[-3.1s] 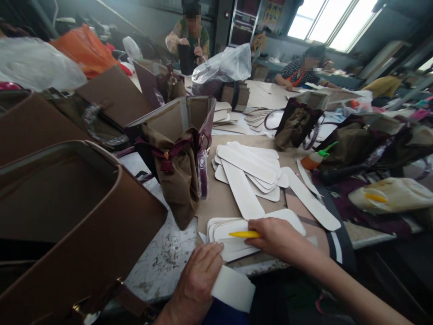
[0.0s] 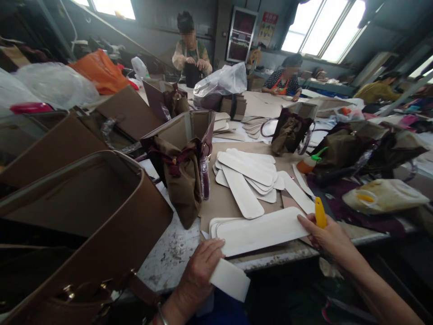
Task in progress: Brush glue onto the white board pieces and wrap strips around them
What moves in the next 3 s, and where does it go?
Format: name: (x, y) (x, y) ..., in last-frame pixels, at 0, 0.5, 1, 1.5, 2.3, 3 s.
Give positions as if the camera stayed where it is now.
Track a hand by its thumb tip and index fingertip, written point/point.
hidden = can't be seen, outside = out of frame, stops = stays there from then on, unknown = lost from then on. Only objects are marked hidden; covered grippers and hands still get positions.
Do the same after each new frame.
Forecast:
yellow-handled glue brush: (322, 231) (342, 237) (348, 258) (339, 264) (337, 275) (327, 259)
bunch of thin white strips: (229, 279) (197, 266) (197, 273) (185, 251) (198, 257) (199, 264)
white rounded board piece: (262, 231) (271, 240) (271, 251) (253, 251) (256, 256) (264, 251)
thin white strip: (262, 236) (271, 242) (272, 254) (257, 253) (261, 260) (265, 253)
left hand: (219, 262)/(226, 257) (211, 242)/(210, 240) (214, 248)/(211, 233) (210, 243)/(205, 243) (216, 243)/(213, 239) (216, 241)/(214, 231)

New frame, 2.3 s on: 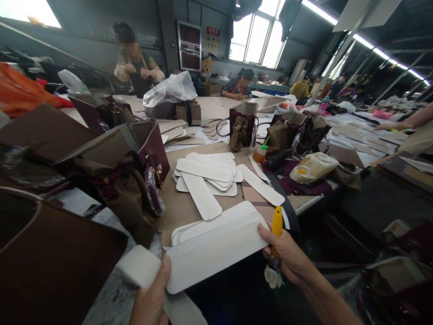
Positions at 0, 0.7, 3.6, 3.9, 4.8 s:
yellow-handled glue brush: (275, 242) (271, 231) (312, 165) (321, 160) hidden
white rounded board piece: (216, 252) (223, 244) hidden hidden (188, 172)
right hand: (257, 225)/(260, 233) (251, 226)/(261, 240) (306, 164)/(307, 164) (312, 160)/(314, 159) unknown

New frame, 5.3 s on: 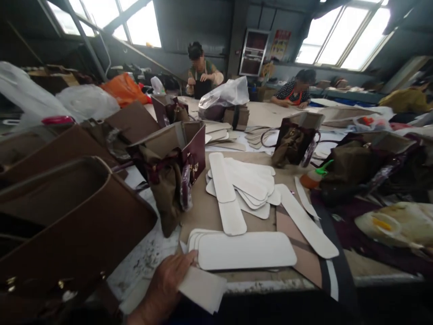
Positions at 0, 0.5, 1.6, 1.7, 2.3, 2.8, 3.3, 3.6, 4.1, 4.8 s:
yellow-handled glue brush: hidden hidden (291, 259) (298, 259) (298, 269) (246, 283) (316, 293) (241, 302) (237, 305) (247, 278)
bunch of thin white strips: (200, 288) (191, 314) (189, 312) (191, 310) (192, 307) (191, 311) (184, 307) (195, 276) (195, 283) outside
left hand: (193, 265)/(198, 253) (189, 276)/(198, 265) (186, 278)/(197, 265) (186, 276)/(197, 265) (185, 277)/(197, 265) (184, 279)/(197, 265) (180, 278)/(191, 264) (205, 300)/(214, 324) (206, 308)/(220, 323) outside

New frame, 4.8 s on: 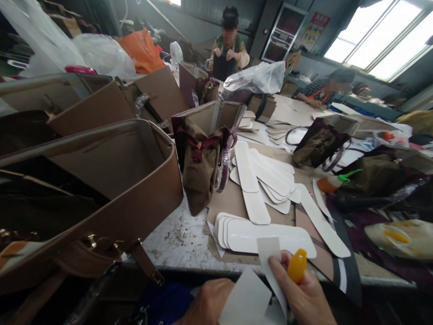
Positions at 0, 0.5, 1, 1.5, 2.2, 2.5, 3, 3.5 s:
yellow-handled glue brush: (296, 268) (266, 244) (253, 226) (250, 226) (257, 230) (325, 243) (309, 233) (324, 237)
bunch of thin white strips: (245, 301) (239, 301) (233, 287) (245, 283) (243, 279) (242, 281) (238, 280) (240, 278)
thin white strip: (272, 269) (261, 262) (257, 246) (257, 245) (262, 246) (270, 242) stops
left hand: (250, 319)/(252, 301) (236, 276)/(236, 279) (228, 253)/(228, 254) (233, 250)/(234, 251) (229, 250)/(233, 252) (231, 253)/(235, 251) (226, 255)/(231, 249) (228, 255)/(230, 249)
right hand: (267, 262)/(268, 270) (252, 248)/(261, 261) (249, 232)/(254, 238) (249, 231)/(253, 235) (262, 240)/(265, 239) (314, 245)/(313, 252) (306, 238)/(307, 239) (318, 238)/(319, 241)

